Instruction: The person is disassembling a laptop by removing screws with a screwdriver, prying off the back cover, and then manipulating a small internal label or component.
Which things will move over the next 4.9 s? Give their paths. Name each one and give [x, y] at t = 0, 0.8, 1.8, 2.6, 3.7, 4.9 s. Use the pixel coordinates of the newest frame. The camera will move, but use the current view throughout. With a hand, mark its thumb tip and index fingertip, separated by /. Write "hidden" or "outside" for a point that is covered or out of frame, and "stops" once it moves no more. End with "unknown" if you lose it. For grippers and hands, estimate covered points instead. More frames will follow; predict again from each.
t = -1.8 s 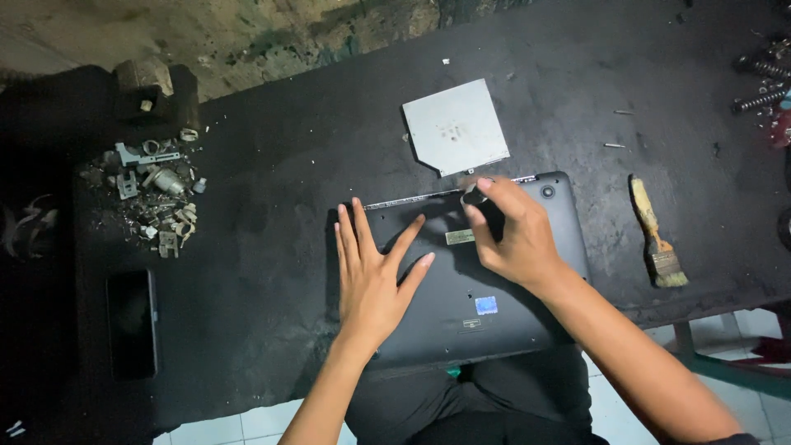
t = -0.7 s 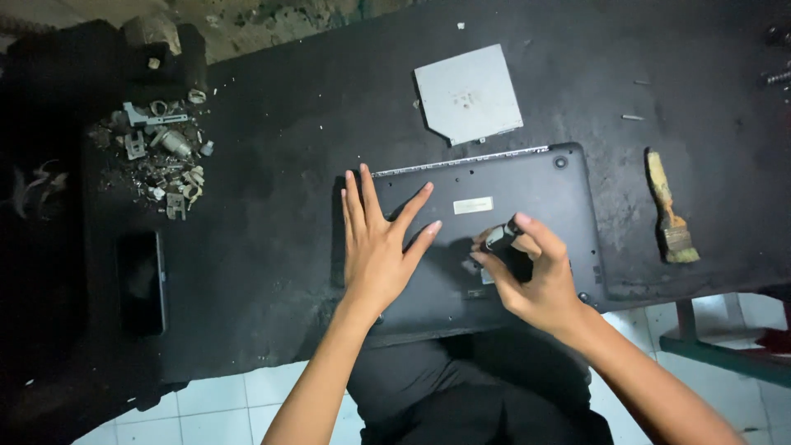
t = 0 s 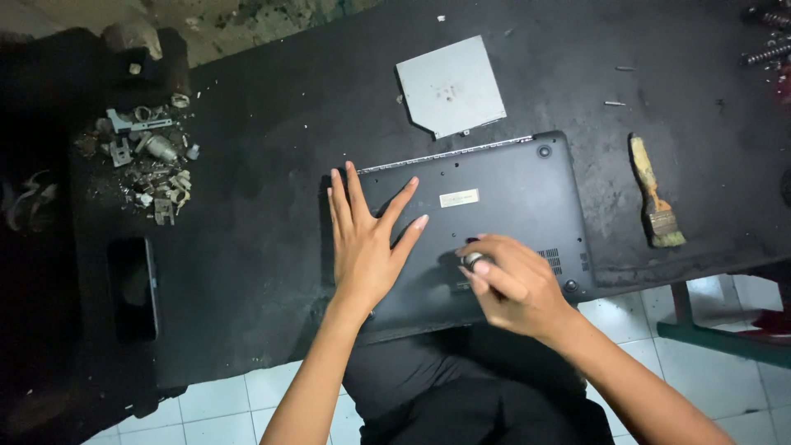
black and white screwdriver: [472, 261] [534, 275] [616, 237] [638, 298] [628, 295] [557, 310]
right hand: [462, 271]/[468, 266] [511, 262]/[518, 260] [585, 241]/[644, 227] [601, 296]/[688, 293] [593, 301]/[664, 287] [534, 309]/[576, 318]

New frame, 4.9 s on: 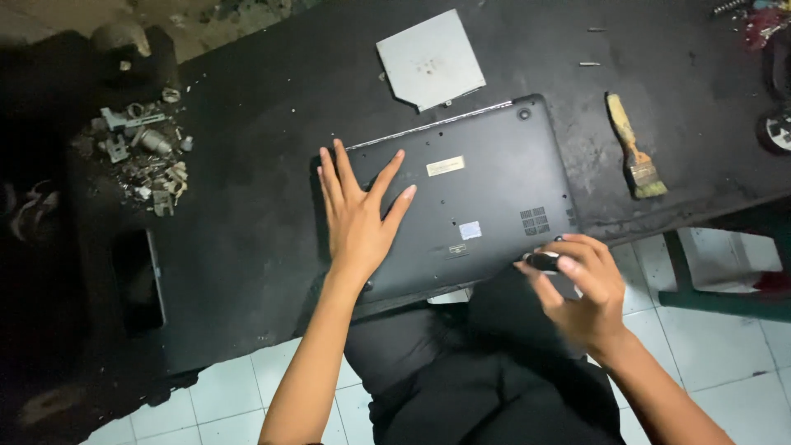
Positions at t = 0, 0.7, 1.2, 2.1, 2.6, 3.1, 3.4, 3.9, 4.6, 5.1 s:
black and white screwdriver: [543, 261] [450, 278] [441, 286] [438, 284] [357, 293] [346, 303] [345, 301] [339, 203] [318, 232] [311, 223]
left hand: [413, 193]/[400, 153] [411, 193]/[396, 154] [374, 229]/[364, 173] [344, 284]/[348, 190] [345, 292]/[350, 187] [348, 290]/[335, 172] stops
right hand: [522, 265]/[559, 263] [442, 285]/[452, 270] [440, 289]/[442, 286] [431, 292]/[437, 272] [351, 304]/[350, 282] [358, 304]/[331, 310] [352, 307]/[327, 309] [342, 224]/[342, 172] [333, 239]/[292, 242] [321, 230]/[282, 223]

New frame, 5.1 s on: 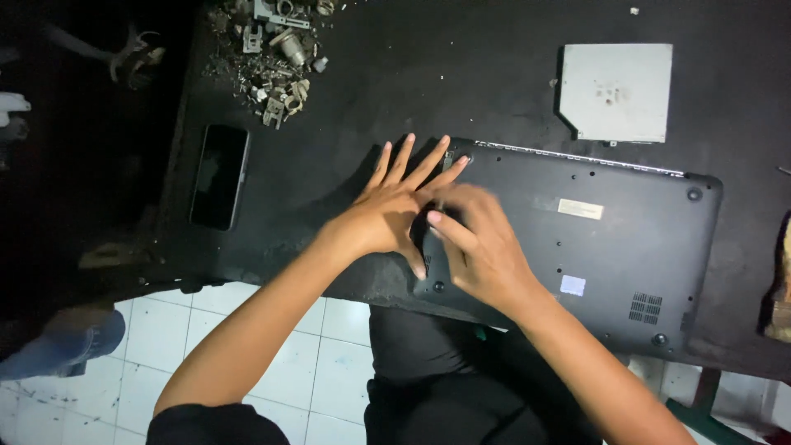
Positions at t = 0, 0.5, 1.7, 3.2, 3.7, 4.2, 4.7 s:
black and white screwdriver: [435, 215] [451, 227] [504, 352] [466, 110] [460, 134] stops
left hand: [422, 289]/[464, 160] [419, 285]/[463, 160] [418, 283]/[463, 162] [420, 286]/[452, 178] stops
right hand: [433, 221]/[418, 208] [442, 244]/[480, 205] [466, 398]/[557, 311] [458, 142]/[476, 74] [451, 145]/[453, 104] stops

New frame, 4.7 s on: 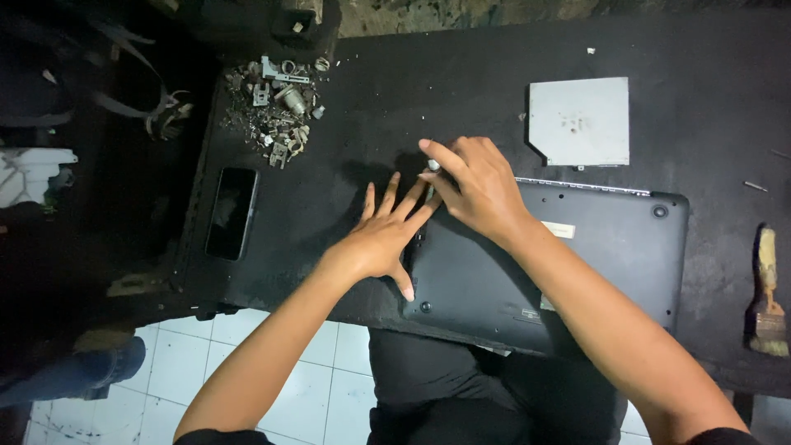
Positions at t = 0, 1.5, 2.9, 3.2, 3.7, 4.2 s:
black and white screwdriver: [433, 166] [467, 169] [470, 168] [620, 99] [588, 173] [599, 177]
left hand: [408, 304]/[437, 202] [401, 302]/[440, 199] [401, 301]/[439, 200] [406, 303]/[454, 193] [401, 301]/[455, 193] [447, 227]/[461, 168]
right hand: [433, 174]/[423, 141] [464, 184]/[461, 146] [467, 189]/[464, 140] [559, 118]/[691, 57] [566, 192]/[612, 148] [578, 191]/[613, 165]

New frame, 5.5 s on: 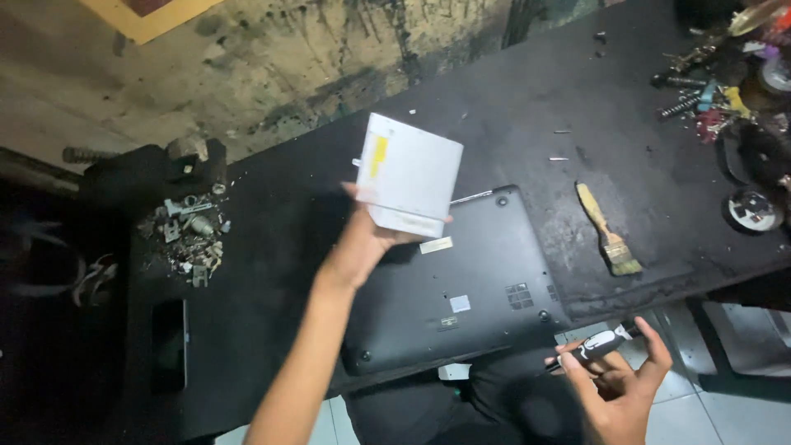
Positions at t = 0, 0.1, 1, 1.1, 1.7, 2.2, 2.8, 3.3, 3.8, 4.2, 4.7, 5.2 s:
black and white screwdriver: [598, 345] [600, 341] [564, 284] [557, 281] [524, 286] [506, 278] [493, 271] [486, 274] [482, 284] [491, 270] [500, 280] [578, 184]
silver optical drive: [409, 174] [424, 198] [473, 287] [472, 286] [470, 286] [463, 285] [459, 275] [462, 284] [469, 281] [463, 285] [464, 285] [483, 289]
small metal bracket: [356, 162] [376, 183] [485, 288] [483, 287] [482, 287] hidden hidden hidden hidden hidden hidden hidden
left hand: [358, 183]/[416, 166] [408, 204]/[417, 192] [470, 295]/[471, 278] [470, 289]/[474, 278] [467, 290]/[470, 278] [459, 288]/[470, 280] [477, 279]/[473, 267] [479, 289]/[477, 277] [479, 287]/[478, 277] [482, 292]/[478, 277] [478, 289]/[477, 275] [487, 305]/[479, 285]
right hand: [565, 359]/[632, 321] [567, 356]/[637, 317] [518, 284]/[523, 276] [514, 284]/[548, 266] [498, 289]/[544, 286] [494, 294]/[525, 286] [481, 288]/[510, 270] [484, 295]/[508, 271] [474, 306]/[495, 283] [480, 287]/[500, 264] [475, 288]/[514, 282] [552, 181]/[623, 146]

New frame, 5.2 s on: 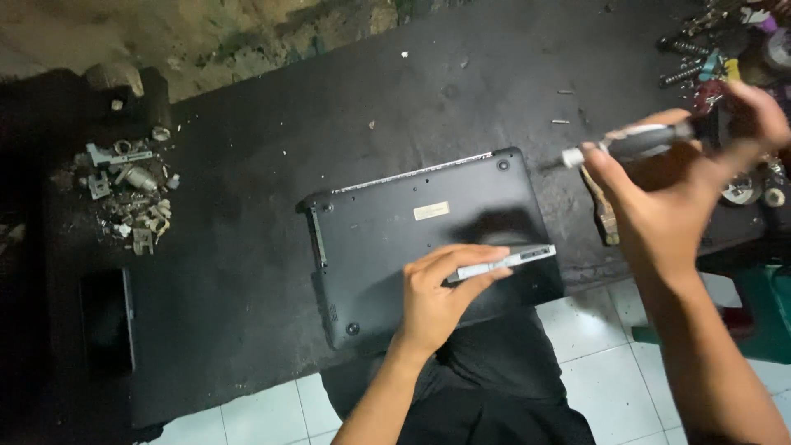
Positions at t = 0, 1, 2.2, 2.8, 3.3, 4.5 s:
black and white screwdriver: [633, 145] [502, 130] [530, 256] [581, 147] [596, 122] [597, 309]
silver optical drive: [507, 260] [509, 269] [485, 280] [511, 266] [507, 264] [480, 281]
left hand: [506, 276]/[501, 255] [515, 294]/[509, 275] [509, 280]/[509, 265] [513, 286]/[509, 266] [512, 282]/[508, 261] [490, 262]/[509, 231]
right hand: [591, 141]/[713, 99] [513, 136]/[480, 113] [520, 281]/[515, 271] [572, 181]/[554, 172] [573, 139]/[562, 128] [583, 324]/[557, 271]

